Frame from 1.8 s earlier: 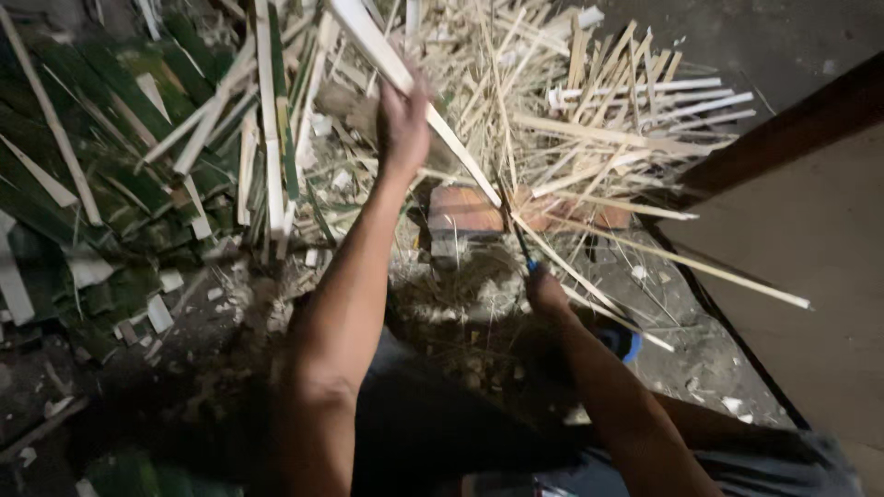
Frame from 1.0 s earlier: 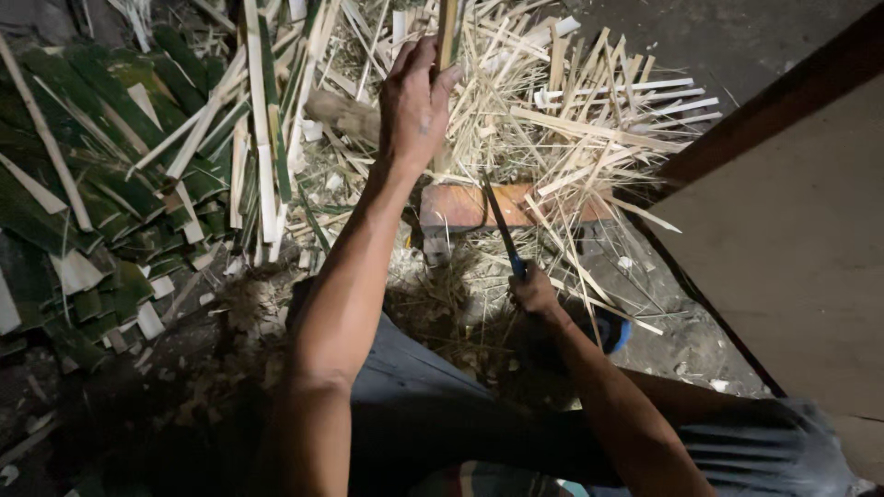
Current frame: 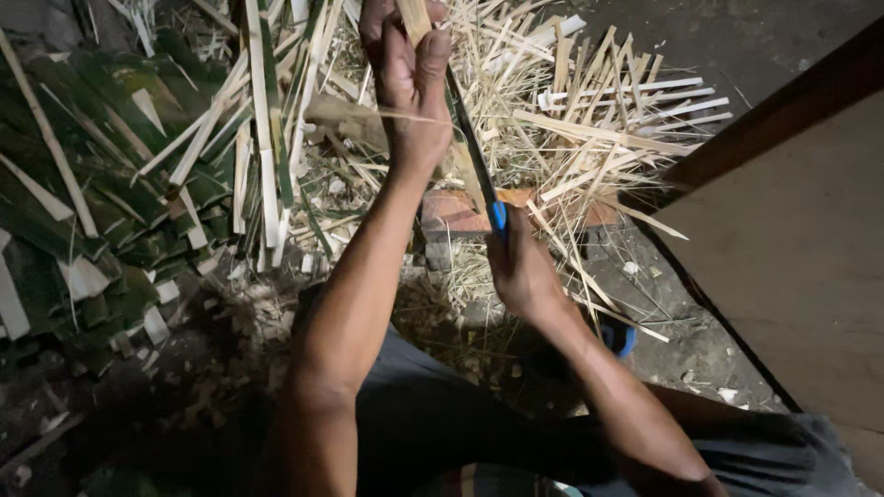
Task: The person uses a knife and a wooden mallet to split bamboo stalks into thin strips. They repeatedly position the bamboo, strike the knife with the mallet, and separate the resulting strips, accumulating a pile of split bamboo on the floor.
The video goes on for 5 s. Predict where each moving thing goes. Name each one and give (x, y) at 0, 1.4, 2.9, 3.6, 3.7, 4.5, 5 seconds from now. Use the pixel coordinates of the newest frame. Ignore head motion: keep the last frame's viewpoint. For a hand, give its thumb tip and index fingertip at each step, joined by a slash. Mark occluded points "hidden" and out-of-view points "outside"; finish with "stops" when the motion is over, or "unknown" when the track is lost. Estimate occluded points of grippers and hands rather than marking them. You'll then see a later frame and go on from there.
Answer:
long knife with blue handle: (474, 152) (494, 206) (476, 185) (504, 81) (500, 96) (501, 190) (607, 75)
pale bamboo strip: (435, 76) (430, 82) (416, 65) (437, 25) (452, 29) (516, 9) (473, 22)
left hand: (440, 36)/(438, 13) (417, 42)/(408, 13) (439, 56)/(441, 47) (452, 28)/(462, 0) (465, 21)/outside outside (492, 16)/outside
right hand: (496, 242)/(504, 214) (498, 262)/(511, 253) (486, 257)/(497, 243) (530, 227)/(542, 188) (519, 224)/(528, 192) (512, 234)/(519, 215) (562, 206)/(564, 191)

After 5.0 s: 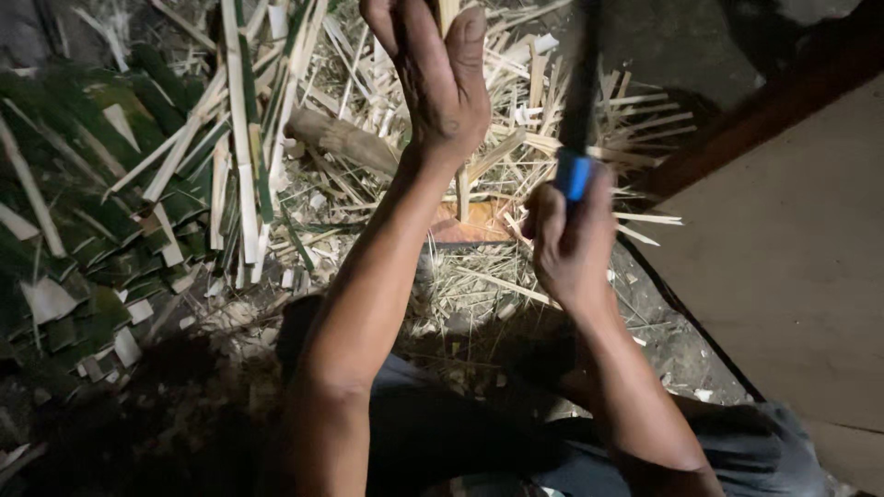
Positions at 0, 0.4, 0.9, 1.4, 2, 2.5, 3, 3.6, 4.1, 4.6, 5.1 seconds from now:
long knife with blue handle: (583, 90) (475, 201) (480, 216) (477, 239) (477, 188) (474, 242) (409, 223) (302, 252) (256, 246) (313, 224) (347, 211)
pale bamboo strip: (452, 41) (473, 37) (477, 45) (422, 81) (449, 87) (419, 107) (221, 126) (80, 213) outside stops
green bamboo strip with yellow patch: (254, 121) (254, 121) (254, 121) (254, 121) (254, 121) (254, 121) (254, 121) (254, 121) (254, 121) (254, 121) (79, 118)
left hand: (470, 36)/outside (501, 19)/outside (483, 56)/(480, 14) (428, 81)/(441, 66) (467, 88)/(467, 81) (444, 150)/(434, 134) (304, 159)/(283, 158) (243, 283)/(224, 290) (153, 274)/(93, 291) (289, 244)/(254, 235) (354, 269)/(357, 265)
right hand: (543, 217)/(545, 203) (480, 230)/(482, 231) (482, 252)/(487, 246) (481, 272)/(492, 266) (493, 256)/(483, 272) (483, 287)/(485, 295) (440, 267)/(443, 285) (350, 289)/(363, 301) (312, 282)/(326, 297) (354, 272)/(367, 277) (373, 256)/(377, 260)

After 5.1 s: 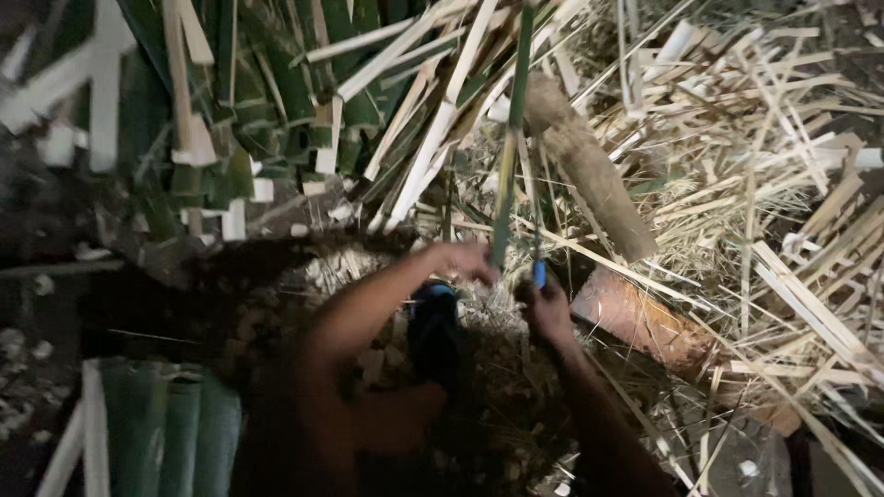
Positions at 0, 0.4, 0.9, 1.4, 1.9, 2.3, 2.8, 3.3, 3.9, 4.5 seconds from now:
long knife with blue handle: (536, 214) (585, 218) (661, 297) (682, 386) (802, 329) outside (824, 341) (750, 347) (739, 293) (664, 335)
green bamboo strip with yellow patch: (518, 97) (543, 108) (588, 178) (717, 182) (823, 209) (866, 212) (854, 196) (843, 192) (794, 153) (739, 154)
left hand: (500, 275)/(502, 268) (501, 279)/(492, 279) (618, 203)/(596, 199) (795, 197)/(764, 150) outside outside outside outside outside outside/(823, 240)
right hand: (529, 278)/(527, 281) (550, 296)/(552, 284) (618, 369)/(630, 365) (643, 417)/(653, 426) (709, 455)/(729, 431) (778, 480)/(792, 459) (768, 440)/(784, 430) (726, 415)/(718, 416) (687, 388)/(705, 386) (632, 393)/(646, 389)

